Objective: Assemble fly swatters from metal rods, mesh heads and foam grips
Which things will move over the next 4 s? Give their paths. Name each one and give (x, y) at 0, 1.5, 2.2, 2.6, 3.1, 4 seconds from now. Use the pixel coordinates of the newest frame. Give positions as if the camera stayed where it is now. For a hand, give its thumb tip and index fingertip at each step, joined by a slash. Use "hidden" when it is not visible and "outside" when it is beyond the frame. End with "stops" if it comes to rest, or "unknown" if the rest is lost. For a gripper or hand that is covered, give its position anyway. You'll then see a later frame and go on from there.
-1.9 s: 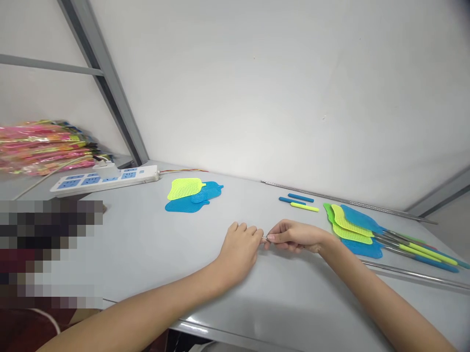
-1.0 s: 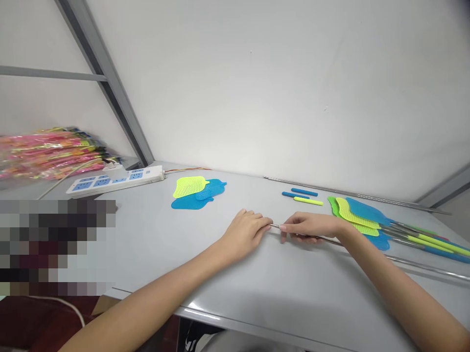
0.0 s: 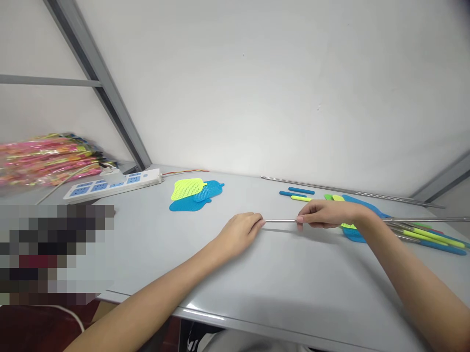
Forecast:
long shiny metal rod: (345, 220) (352, 241) (337, 246) (335, 246) (338, 237) (336, 249)
left hand: (263, 221)/(261, 230) (268, 244)/(270, 248) (271, 227)/(257, 228) (267, 224)/(252, 230) (257, 219)/(245, 225) (268, 229)/(250, 238)
right hand: (301, 221)/(303, 232) (283, 242)/(288, 256) (279, 227)/(278, 243) (280, 228)/(280, 244) (287, 227)/(294, 240) (278, 234)/(287, 246)

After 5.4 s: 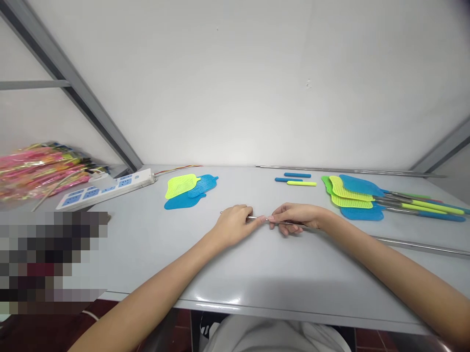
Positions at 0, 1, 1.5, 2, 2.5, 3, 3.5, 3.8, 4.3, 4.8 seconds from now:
left hand: (265, 218)/(250, 226) (264, 216)/(250, 225) (264, 217)/(250, 224) (264, 217)/(250, 225) (262, 222)/(260, 225) (257, 207)/(254, 218) (226, 203)/(212, 217) (225, 206)/(214, 217) (221, 216)/(220, 218) (224, 212)/(223, 217)

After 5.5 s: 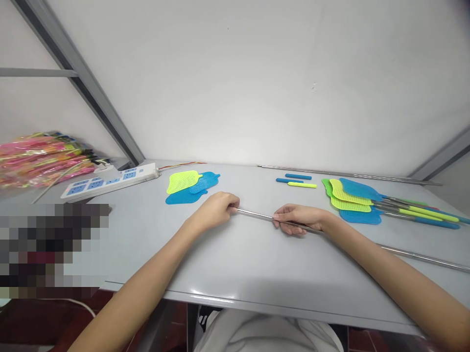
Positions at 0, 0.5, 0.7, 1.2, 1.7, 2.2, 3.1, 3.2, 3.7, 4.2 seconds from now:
left hand: (233, 209)/(235, 214) (235, 208)/(235, 212) (233, 202)/(233, 206) (238, 214)/(237, 211) (240, 204)/(230, 213) (245, 205)/(235, 216) (249, 210)/(234, 218) stops

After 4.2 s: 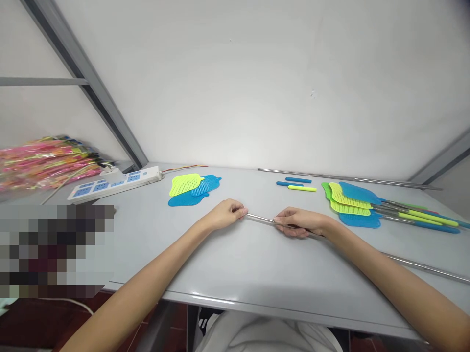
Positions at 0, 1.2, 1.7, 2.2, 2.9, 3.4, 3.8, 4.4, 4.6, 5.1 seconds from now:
long shiny metal rod: (338, 242) (331, 232) (332, 233) (324, 237) (331, 243) (329, 241) (294, 215) (296, 216) stops
left hand: (248, 211)/(241, 221) (229, 196)/(227, 203) (262, 217)/(262, 214) (265, 227)/(256, 230) (271, 240)/(262, 241) (275, 234)/(266, 233) (252, 210)/(235, 217) (253, 211)/(233, 220) (253, 210)/(234, 220) (250, 210)/(240, 221)
right hand: (276, 221)/(284, 232) (280, 212)/(288, 225) (278, 213)/(286, 226) (275, 225)/(285, 236) (271, 232)/(283, 245) (270, 228)/(278, 244) (297, 213)/(301, 224) (291, 214)/(302, 224) (289, 216)/(300, 224) (286, 216)/(297, 225)

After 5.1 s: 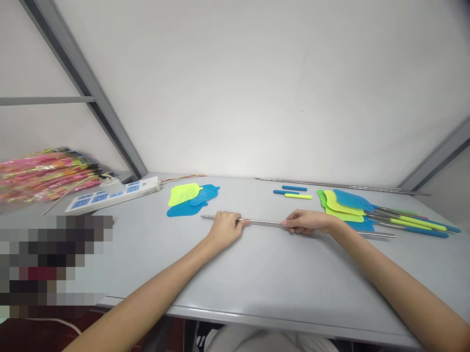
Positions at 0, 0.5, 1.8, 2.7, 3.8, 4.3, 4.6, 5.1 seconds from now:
long shiny metal rod: (294, 226) (293, 227) (303, 235) (301, 238) (305, 237) stops
left hand: (249, 219)/(239, 230) (252, 219)/(237, 229) (258, 223)/(241, 231) (261, 228)/(248, 227) (264, 233)/(245, 229) (261, 226)/(240, 233) (262, 229)/(241, 234) (264, 228)/(243, 239)
right hand: (283, 224)/(295, 233) (284, 222)/(290, 232) (297, 224)/(291, 232) (298, 236)/(290, 234) (300, 226)/(292, 231) stops

